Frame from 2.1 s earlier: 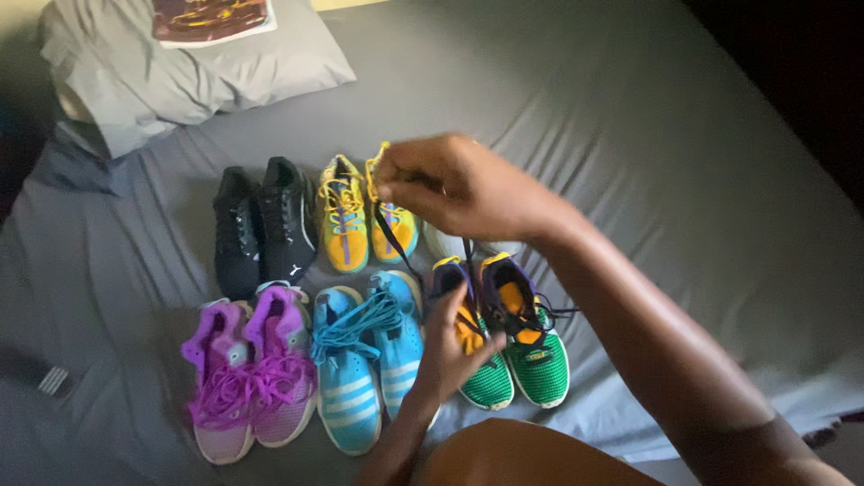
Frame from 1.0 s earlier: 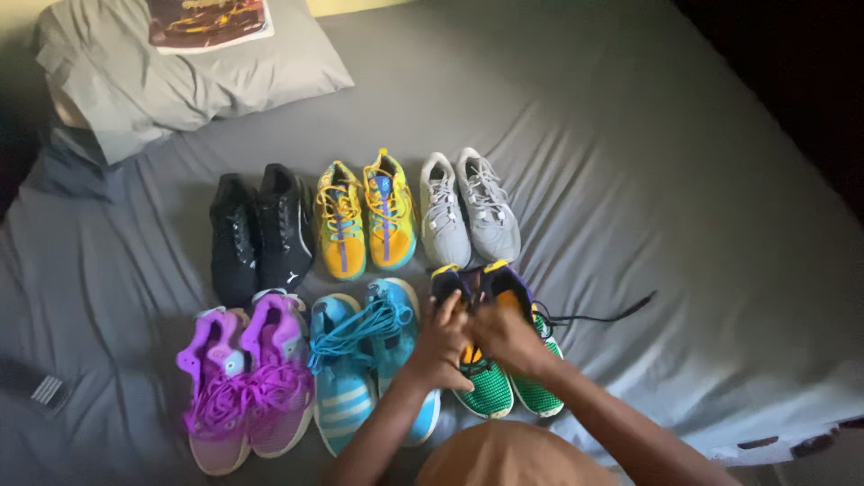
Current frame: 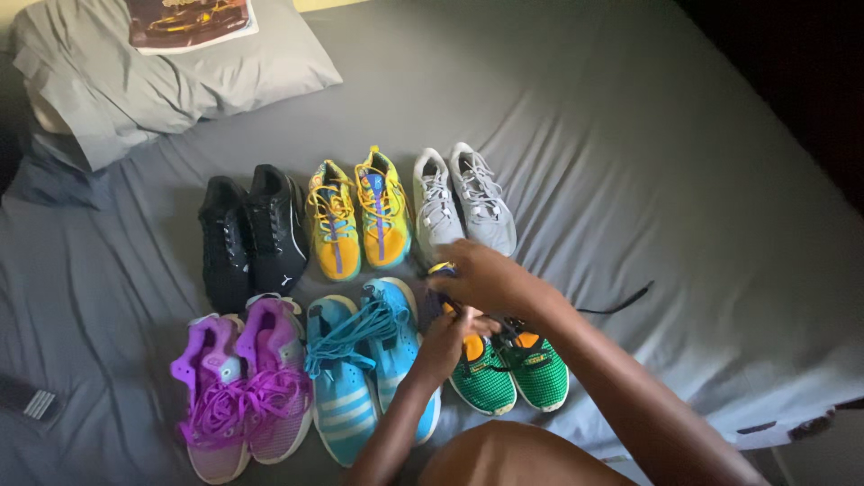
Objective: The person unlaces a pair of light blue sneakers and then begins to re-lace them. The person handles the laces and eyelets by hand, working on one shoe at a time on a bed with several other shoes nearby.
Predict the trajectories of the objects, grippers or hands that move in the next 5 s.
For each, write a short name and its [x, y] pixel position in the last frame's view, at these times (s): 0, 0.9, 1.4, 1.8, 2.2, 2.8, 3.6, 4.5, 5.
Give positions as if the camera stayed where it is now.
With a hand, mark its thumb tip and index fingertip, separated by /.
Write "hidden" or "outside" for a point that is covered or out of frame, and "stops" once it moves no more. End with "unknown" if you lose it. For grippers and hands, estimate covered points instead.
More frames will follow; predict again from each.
green sneaker with orange tongue: [473, 351] [465, 343] [458, 338] [456, 342] [446, 327] [445, 358] [430, 361] [449, 348] [477, 347]
green sneaker with orange tongue: [531, 351] [531, 351] [531, 351] [531, 351] [531, 351] [531, 351] [531, 351] [531, 351] [513, 346]
black shoelace: [462, 311] [476, 342] [469, 354] [462, 351] [447, 330] [448, 254] [411, 237] [450, 349] [435, 343]
left hand: [467, 307]/[488, 314] [479, 307]/[477, 340] [466, 374]/[478, 354] [472, 370]/[477, 357] [471, 315]/[496, 332] [504, 254]/[455, 301] [471, 297]/[478, 305] [443, 351]/[444, 348] [493, 338]/[486, 331]
right hand: [432, 279]/[437, 263] [486, 366]/[483, 358] [490, 373]/[489, 370] [492, 406]/[491, 406] [450, 399]/[445, 387] [451, 327]/[450, 317] [382, 209]/[387, 178] [497, 423]/[486, 401] [552, 336]/[542, 319]

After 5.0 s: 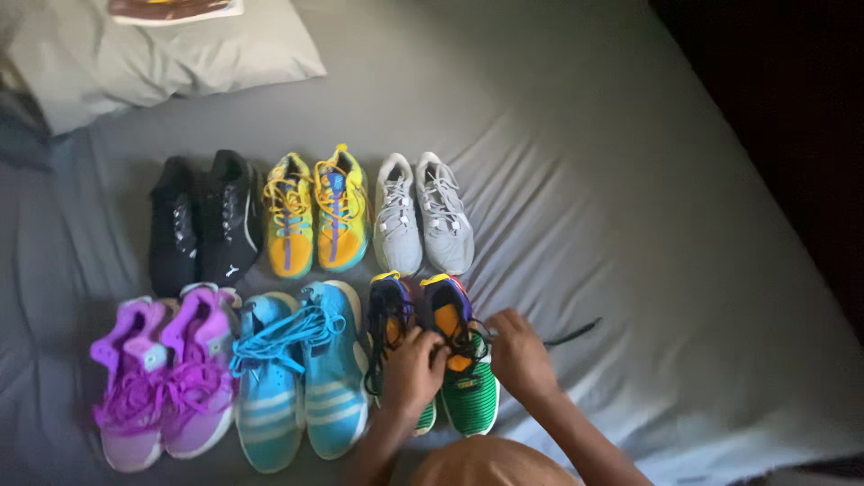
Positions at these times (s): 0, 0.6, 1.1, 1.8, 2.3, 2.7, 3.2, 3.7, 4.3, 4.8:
green sneaker with orange tongue: [460, 355] [477, 347] [483, 347] [497, 343] [493, 340] [482, 345] [483, 350] [487, 350] [488, 354] [496, 355]
black shoelace: [491, 335] [495, 341] [503, 328] [506, 319] [537, 274] [537, 308] [487, 310] [476, 324] [525, 311] [512, 306]
left hand: [444, 349]/[437, 343] [458, 355]/[452, 352] [473, 365]/[466, 305] [469, 326]/[474, 314] [465, 331]/[467, 312] [442, 343]/[447, 324] [470, 320]/[465, 316] [481, 348]/[468, 315] [462, 324]/[461, 313] [490, 306]/[486, 303]
right hand: [499, 341]/[489, 325] [484, 337]/[484, 317] [486, 359]/[481, 350] [504, 328]/[497, 318] [570, 241]/[567, 250] [582, 253]/[578, 264] [476, 311]/[473, 296] [483, 319]/[473, 313] [443, 344]/[426, 335] [490, 339]/[484, 332]

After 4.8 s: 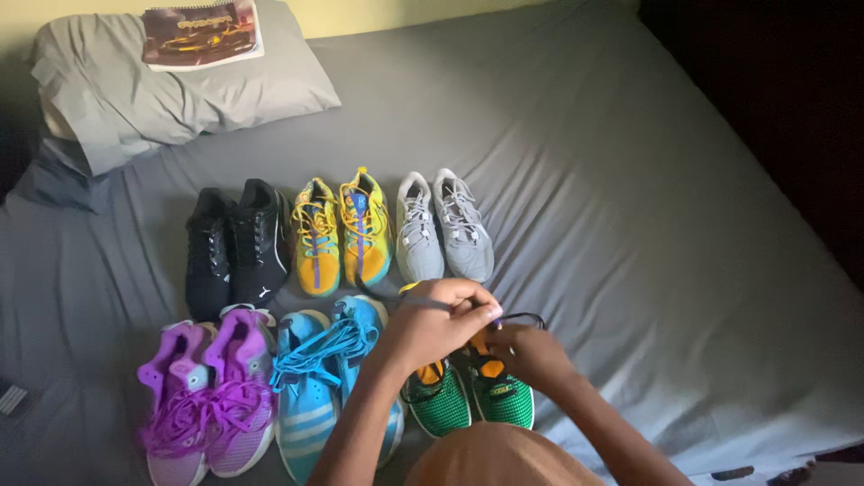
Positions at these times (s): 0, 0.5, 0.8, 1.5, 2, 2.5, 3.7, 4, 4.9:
green sneaker with orange tongue: [494, 367] [487, 362] [485, 362] [481, 356] [490, 366] [475, 345] [489, 360] stops
black shoelace: [513, 320] [513, 324] [516, 324] [499, 355] [477, 332] hidden [495, 297] [547, 201] [499, 319]
left hand: [489, 315]/[486, 312] [464, 360]/[467, 343] [470, 355]/[477, 335] [466, 351]/[471, 339] [484, 350]/[482, 335] [490, 348]/[489, 348] [498, 223]/[504, 234] [539, 211]/[542, 207] [459, 343]/[461, 329]
right hand: [493, 350]/[488, 343] [489, 359]/[481, 343] [491, 373]/[474, 349] [505, 406]/[522, 392] [482, 299]/[458, 278] [416, 409]/[420, 398] [503, 359]/[507, 349] [493, 362]/[489, 355] [495, 364]/[492, 353]

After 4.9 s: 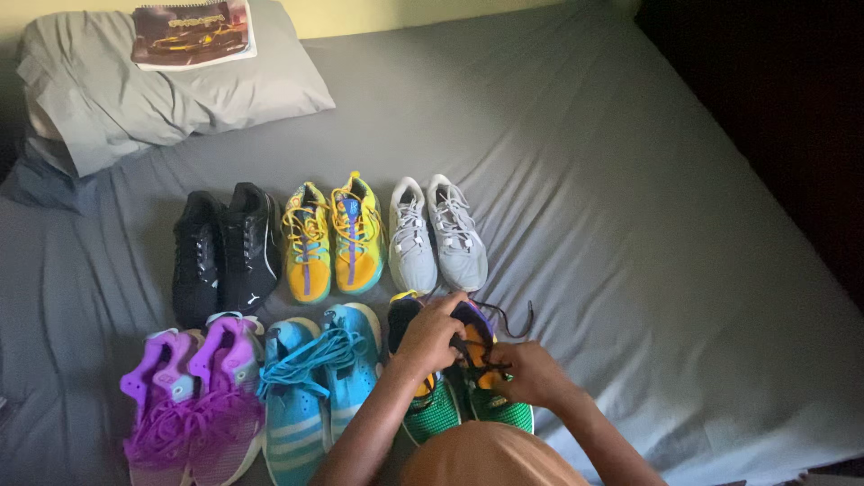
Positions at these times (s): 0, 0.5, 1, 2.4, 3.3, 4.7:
green sneaker with orange tongue: [489, 370] [488, 368] [487, 361] [493, 358] [480, 359] [469, 362]
black shoelace: [497, 331] [497, 328] [500, 359] [507, 318] [516, 330] [501, 323]
left hand: [456, 355]/[459, 341] [460, 345]/[460, 335] [448, 343]/[455, 330] [495, 357]/[501, 319] [459, 328]/[470, 311] [468, 327]/[469, 316]
right hand: [493, 377]/[490, 366] [491, 373]/[484, 375] [519, 373]/[514, 384] [501, 335]/[497, 354] [526, 345]/[531, 354] [471, 368]/[469, 362]

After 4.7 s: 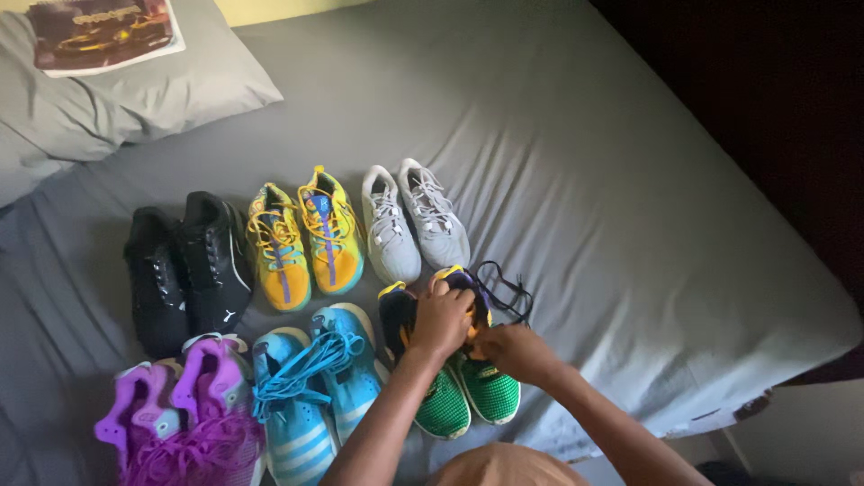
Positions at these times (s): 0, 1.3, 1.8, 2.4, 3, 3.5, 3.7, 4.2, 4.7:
green sneaker with orange tongue: [477, 347] [486, 332] [477, 330] [476, 334] [478, 334] [484, 329] [485, 333] [473, 337] [474, 335]
black shoelace: [502, 304] [513, 309] [505, 297] [506, 305] [497, 301] [515, 307] [508, 303] [521, 314] [521, 314]
left hand: [471, 312]/[470, 302] [459, 332]/[452, 305] [455, 330]/[449, 302] [449, 334]/[449, 299] [449, 335]/[448, 306] [456, 328]/[452, 301] [460, 328]/[456, 293] [459, 339]/[458, 338] [463, 346]/[459, 342]
right hand: [480, 353]/[476, 347] [566, 324]/[559, 319] [491, 338]/[489, 330] [538, 308]/[543, 292] [537, 306]/[541, 315] [551, 297]/[551, 297] [538, 315]/[542, 314] [477, 343]/[476, 336] [482, 334]/[477, 329]

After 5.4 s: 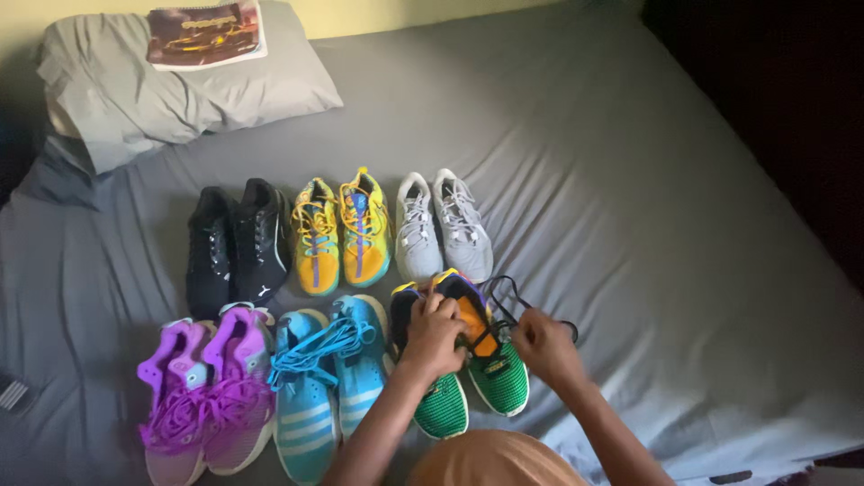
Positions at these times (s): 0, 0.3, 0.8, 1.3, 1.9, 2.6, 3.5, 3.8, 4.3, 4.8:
black shoelace: [510, 317] [525, 319] [525, 330] [533, 337] [528, 337] [529, 340] [517, 320] [520, 329] [516, 334] [522, 383]
left hand: [464, 350]/[466, 338] [483, 349]/[480, 345] [499, 378]/[490, 377] [495, 400]/[499, 397] [488, 379]/[471, 411] [473, 336]/[483, 341] [458, 297]/[459, 263] [446, 343]/[450, 325] stops
right hand: [520, 333]/[530, 333] [501, 355]/[506, 339] [497, 365]/[512, 342] [493, 365]/[505, 342] [478, 365]/[477, 353] [463, 465]/[447, 463] [487, 369]/[486, 357] [486, 363]/[483, 362] [488, 399]/[493, 393] [572, 456]/[558, 465]

